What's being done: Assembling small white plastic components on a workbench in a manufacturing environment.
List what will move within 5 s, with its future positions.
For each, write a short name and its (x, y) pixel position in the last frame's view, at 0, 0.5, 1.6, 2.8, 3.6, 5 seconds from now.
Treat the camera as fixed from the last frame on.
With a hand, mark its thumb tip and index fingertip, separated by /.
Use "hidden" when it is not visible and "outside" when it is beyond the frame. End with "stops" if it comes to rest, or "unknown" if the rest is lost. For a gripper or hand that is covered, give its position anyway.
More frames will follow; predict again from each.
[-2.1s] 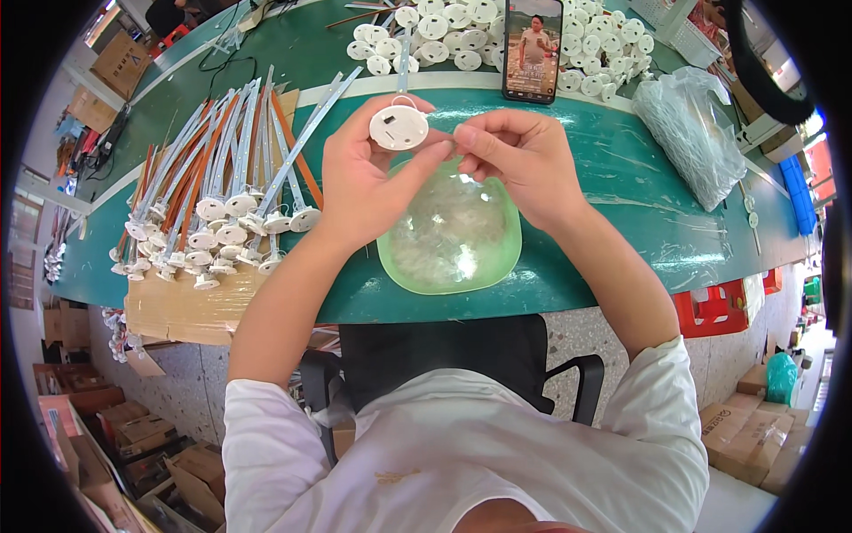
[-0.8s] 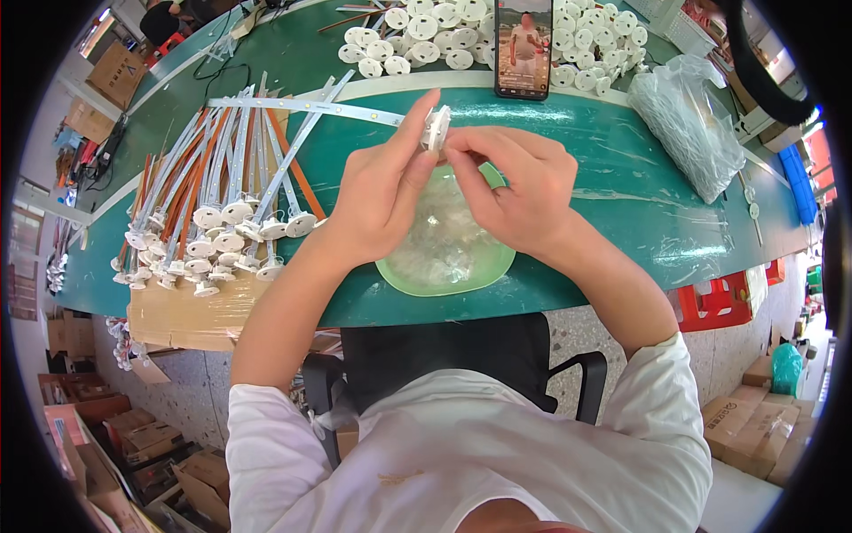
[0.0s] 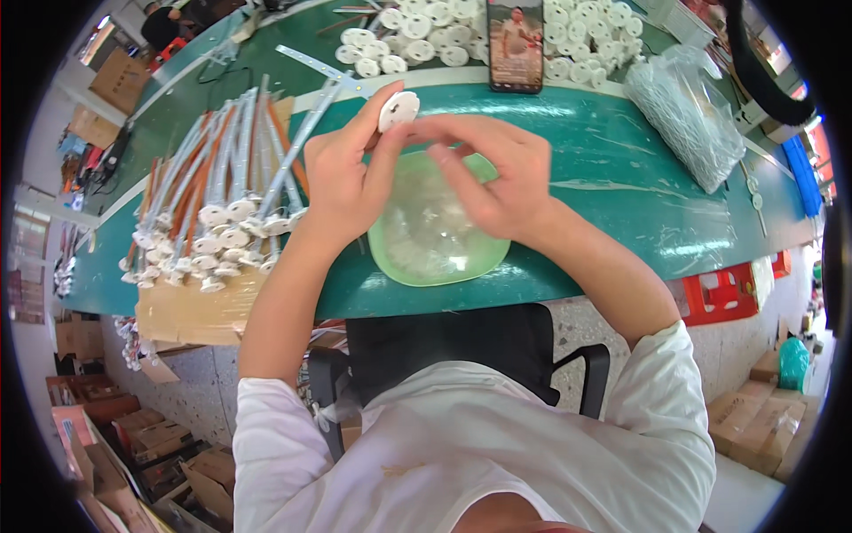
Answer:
LED strip with round white base: (398, 111) (194, 200) hidden hidden hidden hidden
LED strip with round white base: hidden hidden outside (464, 89) (448, 111) (419, 155)
left hand: (409, 126)/(407, 83) (193, 210)/(207, 187) outside (383, 147)/(376, 102) (266, 203)/(254, 162) (436, 166)/(456, 115)
right hand: (444, 148)/(427, 123) (458, 129)/(449, 120) (458, 146)/(455, 137) (463, 96)/(459, 75) (448, 116)/(447, 91) (445, 162)/(432, 144)

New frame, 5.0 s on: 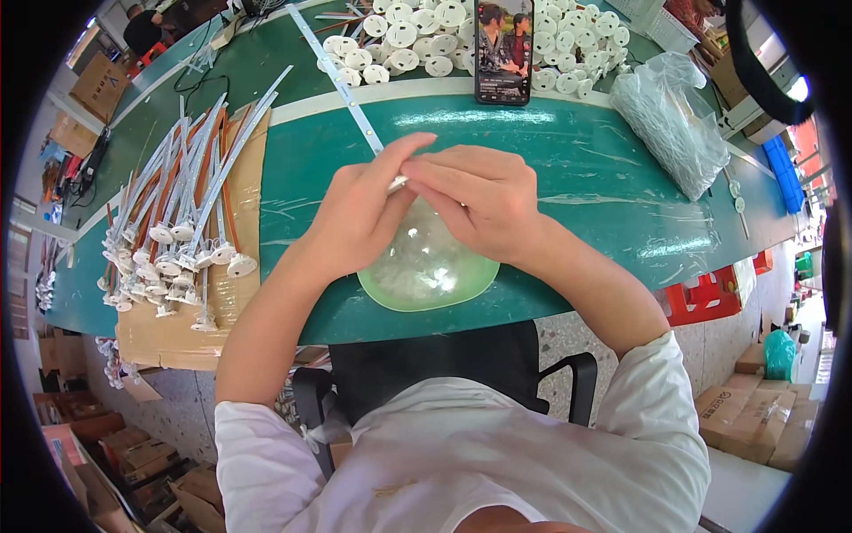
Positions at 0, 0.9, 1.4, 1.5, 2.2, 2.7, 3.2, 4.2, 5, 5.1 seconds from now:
LED strip with round white base: (397, 179) (375, 144) (382, 150) (382, 150) (360, 153) (354, 141) (366, 156) (353, 145) (421, 155) (422, 156)
left hand: (414, 188)/(435, 134) (394, 156)/(402, 126) (402, 151)/(404, 133) (402, 152)/(404, 133) (412, 180)/(397, 133) (403, 165)/(388, 127) (412, 175)/(396, 145) (403, 162)/(386, 129) (412, 186)/(426, 114) (416, 189)/(428, 114)
right hand: (424, 185)/(411, 167) (417, 229)/(409, 200) (419, 255)/(412, 249) (421, 244)/(415, 239) (424, 166)/(429, 166) (422, 163)/(419, 152) (417, 191)/(426, 155) (424, 175)/(426, 164) (434, 172)/(434, 162) (433, 173)/(434, 163)

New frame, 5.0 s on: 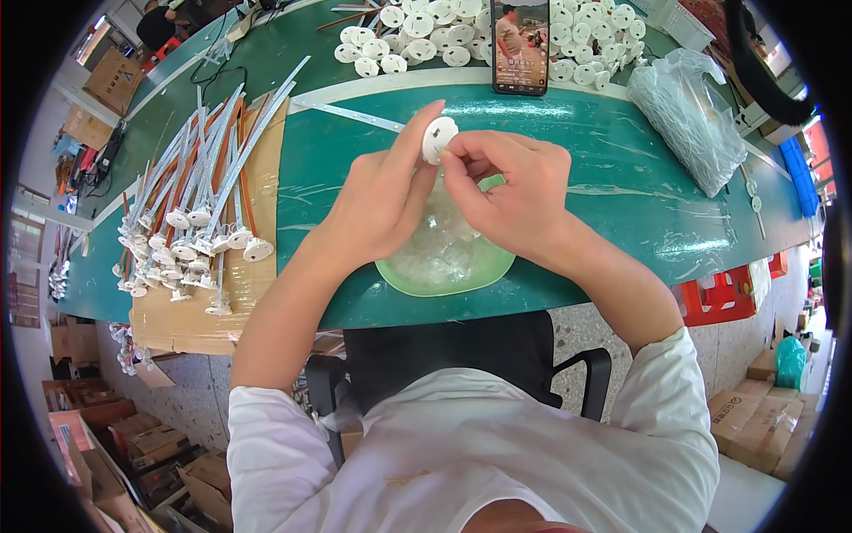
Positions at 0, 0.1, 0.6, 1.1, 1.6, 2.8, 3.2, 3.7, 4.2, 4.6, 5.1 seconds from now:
LED strip with round white base: (439, 140) (440, 142) (428, 139) (331, 148) (294, 241) (283, 234) stops
LED strip with round white base: hidden hidden hidden hidden hidden hidden outside outside (444, 160) (440, 154) (437, 169)
left hand: (430, 171)/(444, 100) (434, 175)/(446, 100) (432, 174)/(443, 102) (334, 150)/(344, 150) (301, 238)/(300, 231) (423, 112)/(413, 129) (446, 148)/(441, 129) (415, 108)/(393, 68) (455, 173)/(466, 129) (454, 166)/(464, 125) (438, 177)/(457, 145)
right hand: (452, 157)/(451, 147) (451, 158)/(452, 148) (447, 161)/(438, 147) (778, 230)/(804, 209) unknown

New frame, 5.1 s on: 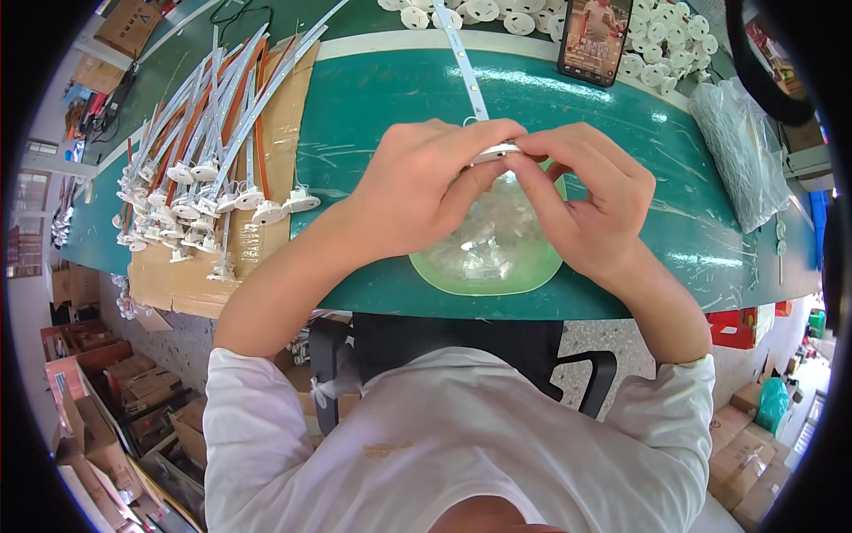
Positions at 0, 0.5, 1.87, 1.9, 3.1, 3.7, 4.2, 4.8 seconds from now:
LED strip with round white base: (494, 152) (452, 113) (465, 131) (466, 128) (519, 130) (516, 141) (504, 146) (442, 64)
left hand: (492, 159)/(520, 128) (470, 136)/(472, 98) (489, 154)/(488, 120) (489, 154)/(488, 121) (495, 174)/(524, 87) (491, 170)/(526, 105) (502, 174)/(539, 108) (430, 86)/(451, 47)
right hand: (520, 152)/(527, 141) (503, 243)/(491, 225) (524, 159)/(525, 152) (529, 159)/(530, 151) (538, 160)/(541, 152) (534, 163)/(531, 158) (528, 170)/(505, 155) (543, 138)/(536, 117)

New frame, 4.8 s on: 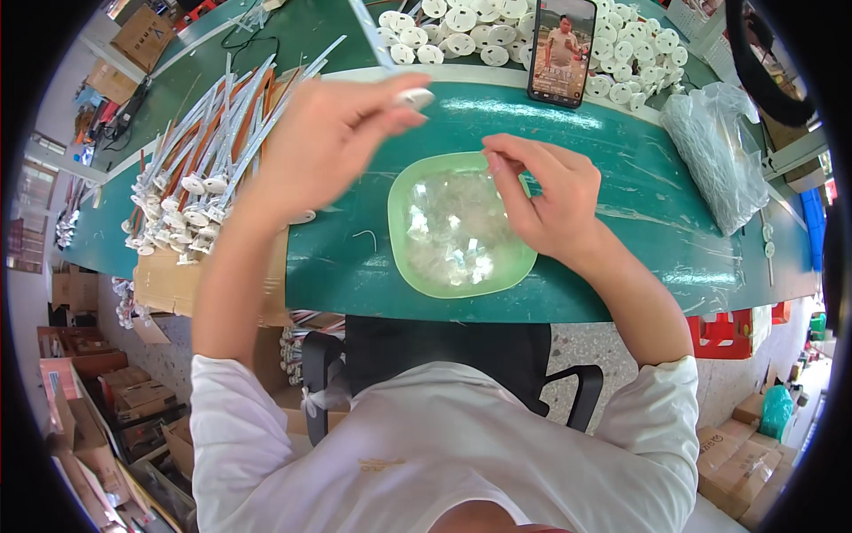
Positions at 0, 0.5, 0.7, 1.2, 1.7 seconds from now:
LED strip with round white base: (413, 97) (243, 202) hidden hidden hidden
LED strip with round white base: hidden hidden hidden (427, 4) (408, 60)
left hand: (402, 117)/(421, 82) (250, 208)/(265, 181) (259, 180)/(281, 135) (426, 11)/outside (419, 73)/(407, 39)
right hand: (502, 156)/(493, 138) (481, 169)/(480, 162) (488, 163)/(496, 156) (481, 170)/(489, 168) (490, 149)/(498, 132)

